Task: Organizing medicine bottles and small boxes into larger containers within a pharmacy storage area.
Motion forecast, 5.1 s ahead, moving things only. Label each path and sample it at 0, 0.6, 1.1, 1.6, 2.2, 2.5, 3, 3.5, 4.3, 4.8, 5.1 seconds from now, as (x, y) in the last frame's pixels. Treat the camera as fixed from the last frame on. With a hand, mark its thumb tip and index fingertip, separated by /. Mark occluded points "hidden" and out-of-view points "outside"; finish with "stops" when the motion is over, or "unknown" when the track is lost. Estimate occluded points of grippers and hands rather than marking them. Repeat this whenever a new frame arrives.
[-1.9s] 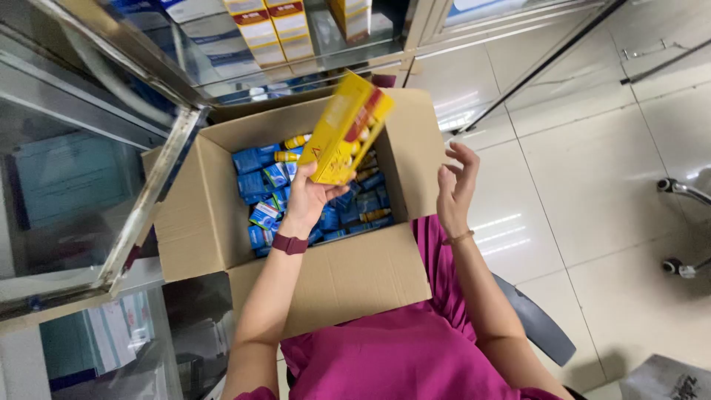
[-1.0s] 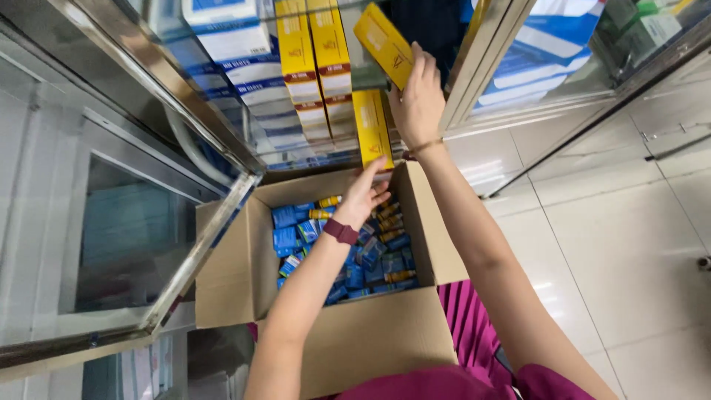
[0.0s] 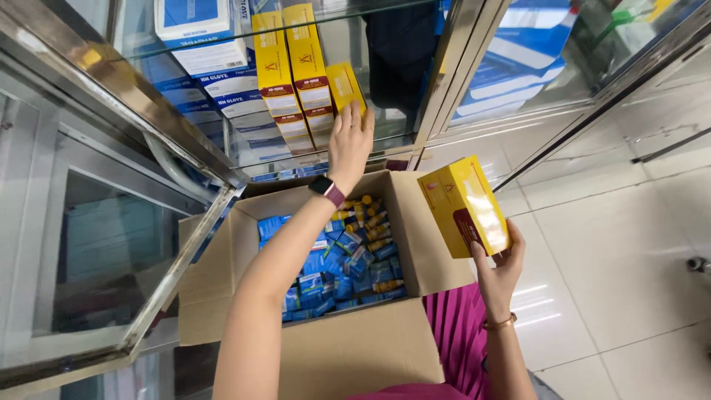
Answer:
yellow medicine box: (345, 89) (357, 131) (357, 131) (357, 131) (357, 131) hidden hidden hidden hidden hidden hidden
yellow medicine box with flip lid: (463, 208) (467, 217) (421, 226) (431, 267) (428, 262) (427, 253) stops
yellow bottle with white cap: (388, 286) (388, 286) (388, 286) (388, 286) (388, 286) (388, 286) (388, 286) (388, 286) (397, 288) (398, 297) (399, 306)
left hand: (362, 128)/(368, 105) (364, 122)/(371, 83) (422, 274)/(423, 243) (394, 293)/(396, 246) (387, 271)/(391, 237) (387, 266)/(387, 231) (414, 254)/(391, 224) (377, 230)/(387, 228) (407, 287)/(400, 281) (388, 293)/(389, 286) (408, 323)/(407, 310)
right hand: (475, 243)/(508, 219) (479, 251)/(509, 228) (431, 286)/(457, 248) (449, 274)/(461, 229) (445, 279)/(458, 256) (431, 301)/(463, 238) (432, 291)/(474, 238) (432, 291)/(471, 234) (435, 295)/(475, 241) stops

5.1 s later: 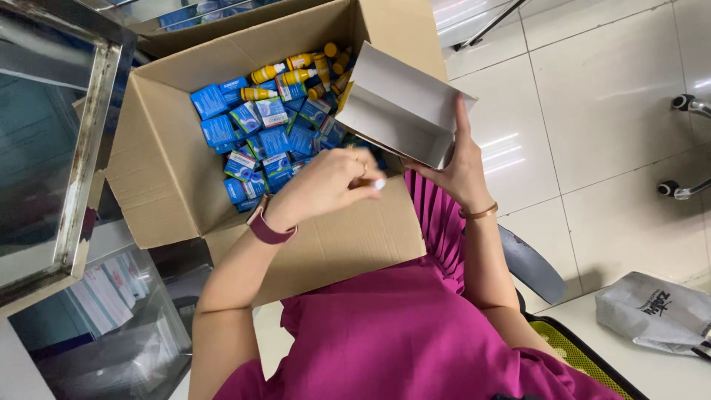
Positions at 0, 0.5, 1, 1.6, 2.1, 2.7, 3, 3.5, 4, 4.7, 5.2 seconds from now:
yellow bottle with white cap: (369, 180) (425, 135) (426, 138) (425, 145) (426, 143) (425, 142) (429, 139) (433, 140) (440, 146) (435, 146) (430, 143)
yellow bottle with white cap: (258, 94) (258, 94) (258, 94) (268, 95) (276, 96) (414, 150) (419, 157) (416, 153) (422, 157) stops
yellow bottle with white cap: hidden hidden (317, 91) (317, 91) (317, 91) (317, 91) (317, 91) (317, 91) (313, 91) (308, 91) (409, 138)
left hand: (380, 196)/(379, 183) (429, 140)/(429, 132) (253, 70)/(252, 71) (269, 109)/(271, 101) (284, 107)/(274, 96) (419, 155)/(408, 152) (421, 143)/(413, 139) (281, 135)/(278, 137) (320, 95)/(319, 91) (304, 104)/(307, 93) (406, 147)/(408, 126)
right hand: (405, 165)/(463, 93) (404, 163)/(454, 94) (401, 165)/(456, 95) (401, 171)/(450, 100) (403, 170)/(452, 99) (404, 171)/(447, 101) (406, 168)/(453, 94) (407, 164)/(464, 99) (414, 169)/(474, 106) (410, 171)/(465, 106) (404, 171)/(455, 100)

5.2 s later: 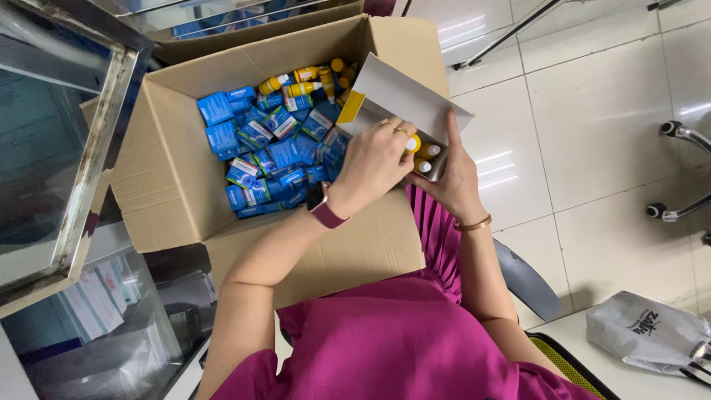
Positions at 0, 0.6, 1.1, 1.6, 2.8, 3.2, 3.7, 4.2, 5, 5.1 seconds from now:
yellow medicine box with flip lid: (402, 118) (403, 113) (402, 114) (419, 120) (409, 120) (423, 124) (425, 124) (424, 122) (418, 120) (419, 119)
yellow bottle with white cap: (430, 150) (431, 149) (430, 149) (441, 154) (435, 154) (444, 156) (448, 158) (446, 156) stops
yellow bottle with white cap: (421, 166) (424, 164) (422, 164) (432, 167) (427, 168) (437, 170) (440, 171) (437, 170) stops
yellow bottle with white cap: (411, 144) (419, 140) (414, 141) (424, 146) (421, 146) (428, 148) (433, 148) (430, 146) stops
yellow bottle with white cap: (300, 89) (300, 89) (300, 89) (305, 87) (414, 157) (422, 160) (426, 161) (423, 160) stops
yellow bottle with white cap: hidden hidden hidden hidden hidden hidden hidden (339, 108) (413, 127) (418, 125)
left hand: (408, 153)/(411, 133) (417, 150)/(414, 137) (420, 153)/(409, 141) (302, 102)/(308, 88) (421, 163)/(411, 162) (361, 89)/(360, 90) (353, 108)/(345, 100) (343, 120)/(325, 86) (409, 136)/(411, 132) (417, 139)/(420, 134)
right hand: (404, 176)/(456, 110) (406, 177)/(454, 110) (405, 177)/(451, 111) (414, 176)/(469, 116) (409, 180)/(458, 115) (419, 181)/(472, 118) (420, 178)/(477, 120) (417, 179)/(474, 117) (412, 181)/(466, 116) (411, 181)/(466, 115)

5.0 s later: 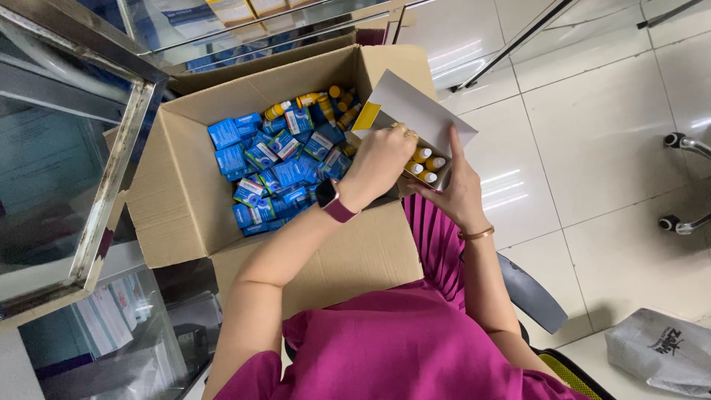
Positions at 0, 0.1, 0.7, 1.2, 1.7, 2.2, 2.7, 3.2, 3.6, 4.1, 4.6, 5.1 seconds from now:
yellow bottle with white cap: hidden hidden hidden hidden (344, 161) (379, 148) (400, 156) (398, 159) stops
yellow bottle with white cap: (277, 110) (277, 110) (277, 110) (277, 110) (277, 110) (277, 110) (277, 110) (277, 110) (277, 110) (278, 106) (294, 109) (387, 138)
left hand: (403, 146)/(405, 142) (411, 149)/(414, 144) (328, 106)/(327, 112) (369, 145)/(362, 134) (353, 153)/(353, 153) (362, 146)/(365, 129) (407, 164)/(402, 155) (366, 120)/(356, 108) (357, 108)/(354, 106) (287, 111)/(288, 113) (294, 110)/(293, 108) (390, 144)/(383, 144)

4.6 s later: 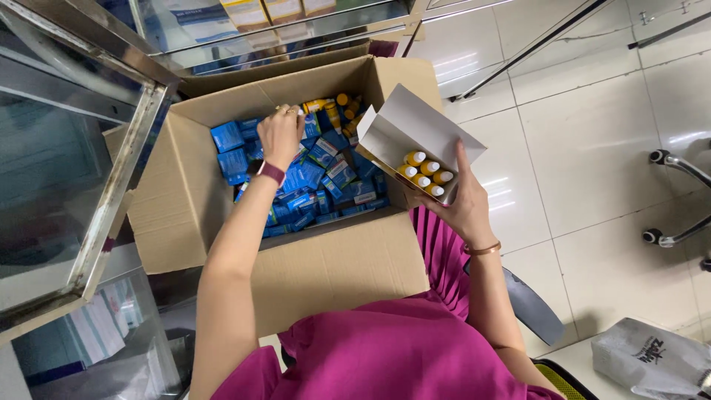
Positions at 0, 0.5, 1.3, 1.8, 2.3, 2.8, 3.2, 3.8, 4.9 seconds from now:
yellow bottle with white cap: (298, 113) (395, 146) (399, 147) (398, 151) stops
yellow bottle with white cap: (333, 116) (333, 116) (333, 116) (337, 117) (328, 120) (392, 159) (393, 161) stops
yellow bottle with white cap: (315, 106) (315, 106) (315, 106) (315, 106) (315, 106) (315, 106) (315, 106) (312, 108) (340, 109)
left hand: (298, 114)/(297, 112) (396, 152)/(390, 153) (321, 89)/(322, 90) (341, 126)/(353, 108) (324, 108)/(324, 101) (401, 155)/(400, 150) (404, 160)/(400, 158) (317, 117)/(319, 112) (330, 100)/(323, 90)

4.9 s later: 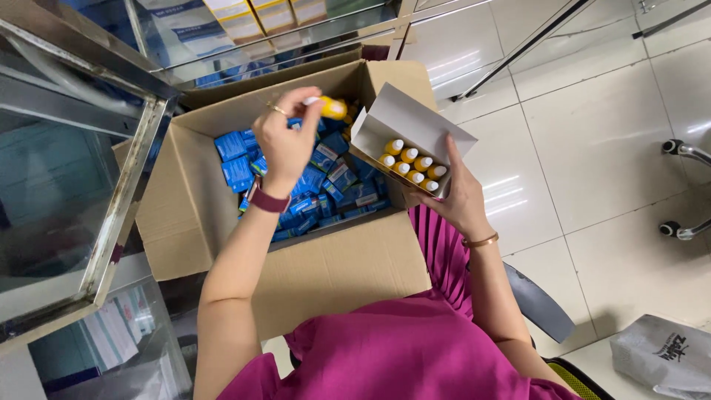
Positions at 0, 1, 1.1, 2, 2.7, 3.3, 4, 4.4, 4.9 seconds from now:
yellow bottle with white cap: (328, 107) (379, 140) (379, 142) (375, 139) (375, 139) (375, 140) (370, 137) stops
yellow bottle with white cap: (342, 116) (342, 116) (340, 116) (313, 115) (368, 151) (371, 155) (366, 150) stops
yellow bottle with white cap: (334, 104) (334, 104) (334, 104) (334, 104) (334, 104) (338, 100) (304, 124) (329, 130) (359, 127)
left hand: (318, 99)/(311, 89) (326, 93)/(326, 96) (345, 121)/(341, 121) (306, 111)/(296, 88) (378, 150)/(375, 140) (344, 110)/(346, 104) (291, 135)/(291, 114) (307, 135)/(324, 119) (369, 141)/(368, 103)

